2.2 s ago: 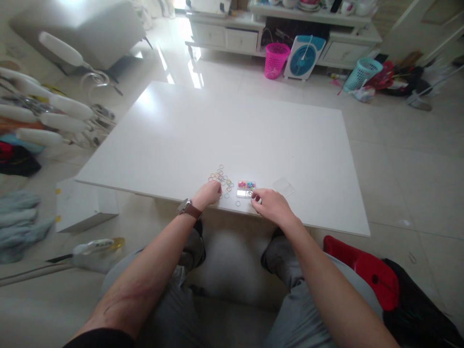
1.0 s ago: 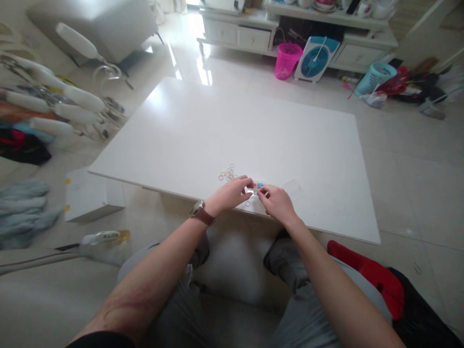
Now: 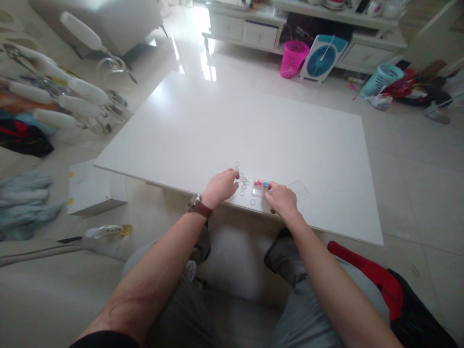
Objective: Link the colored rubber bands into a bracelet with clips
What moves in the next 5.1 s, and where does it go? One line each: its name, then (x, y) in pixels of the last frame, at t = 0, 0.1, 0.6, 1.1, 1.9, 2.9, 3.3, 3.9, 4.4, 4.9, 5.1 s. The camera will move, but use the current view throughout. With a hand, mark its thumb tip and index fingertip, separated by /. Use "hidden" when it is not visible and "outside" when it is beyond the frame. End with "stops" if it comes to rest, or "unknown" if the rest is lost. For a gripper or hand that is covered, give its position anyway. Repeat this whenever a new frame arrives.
left hand: (236, 183)/(239, 181) (234, 185)/(238, 182) (241, 194)/(246, 190) (243, 187)/(244, 185) (243, 193)/(245, 192) (261, 196)/(260, 200) (258, 195)/(260, 197) (253, 182)/(256, 179) (246, 179)/(249, 178) (236, 192)/(241, 190) (238, 192)/(243, 191)
right hand: (269, 191)/(268, 191) (268, 192)/(268, 191) (273, 204)/(272, 204) (273, 200)/(272, 200) (268, 202)/(267, 203) (264, 196)/(258, 192) (263, 195)/(262, 198) (272, 192)/(271, 194) (267, 192)/(268, 191) (271, 194)/(266, 192) (274, 196)/(270, 195)

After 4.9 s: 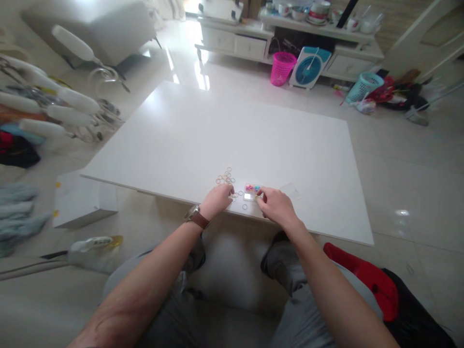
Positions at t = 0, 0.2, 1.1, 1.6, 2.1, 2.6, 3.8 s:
small colored rubber band: hidden hidden hidden hidden (240, 195) (259, 198) (260, 192)
left hand: (228, 198)/(233, 196) (230, 198)/(235, 196) (239, 194)/(237, 196) (236, 201)/(238, 203) (239, 201)/(237, 206) (263, 195)/(256, 202) (257, 191)/(255, 191)

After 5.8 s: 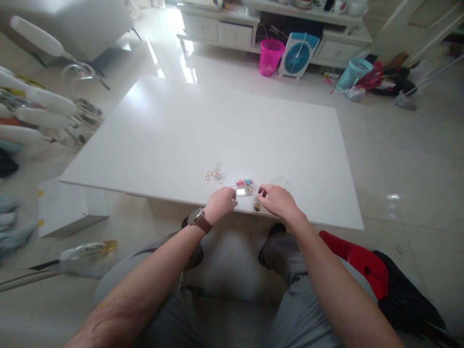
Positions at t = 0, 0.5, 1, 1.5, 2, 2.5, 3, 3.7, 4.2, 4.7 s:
dark green rubber band: (239, 199) (242, 195) (245, 191) (255, 191) (251, 189) hidden hidden hidden hidden hidden
pale rubber band: (233, 188) (233, 188) hidden hidden hidden (230, 189) (235, 188) (245, 185) (255, 188) (252, 189)
left hand: (234, 201)/(234, 201) (235, 197)/(236, 201) (246, 190)/(243, 190) (239, 185)/(239, 184) (231, 185)/(235, 183) (226, 190)/(229, 190) (230, 190)/(231, 194) (245, 184)/(242, 187) (238, 182)/(239, 182) (223, 179)/(227, 177)
right hand: (259, 195)/(259, 196) (259, 196)/(257, 197) (245, 193)/(245, 195) (258, 189)/(257, 192) (253, 189)/(253, 191) (257, 190)/(256, 191) (264, 191)/(262, 192) (248, 189)/(246, 188) (258, 188)/(257, 191) (253, 189)/(253, 191)

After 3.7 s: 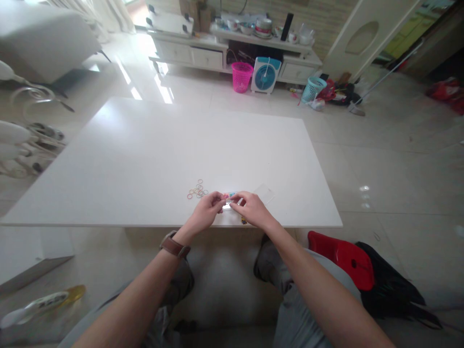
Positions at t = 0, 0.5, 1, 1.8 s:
pale rubber band: (228, 200) (239, 201) (236, 203) hidden
left hand: (227, 200)/(225, 204) (220, 199)/(221, 198) (204, 198)/(208, 195) (204, 210)/(206, 203)
right hand: (231, 204)/(229, 203) (241, 201)/(241, 204) (237, 202)/(238, 204) (239, 205)/(239, 207)

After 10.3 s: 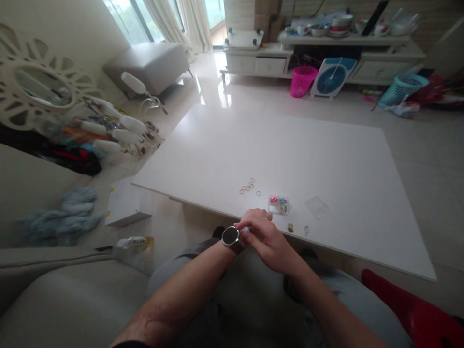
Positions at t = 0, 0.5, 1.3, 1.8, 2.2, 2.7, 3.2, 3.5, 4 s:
left hand: (268, 223)/(268, 221) (264, 222)/(262, 228) (257, 215)/(261, 220) (253, 210)/(256, 214) (254, 210)/(259, 215) (256, 213)/(260, 217) (257, 212)/(260, 218) stops
right hand: (243, 230)/(235, 231) (249, 236)/(241, 236) (246, 312)/(244, 311) (244, 309)/(244, 312) (244, 312)/(244, 313) stops

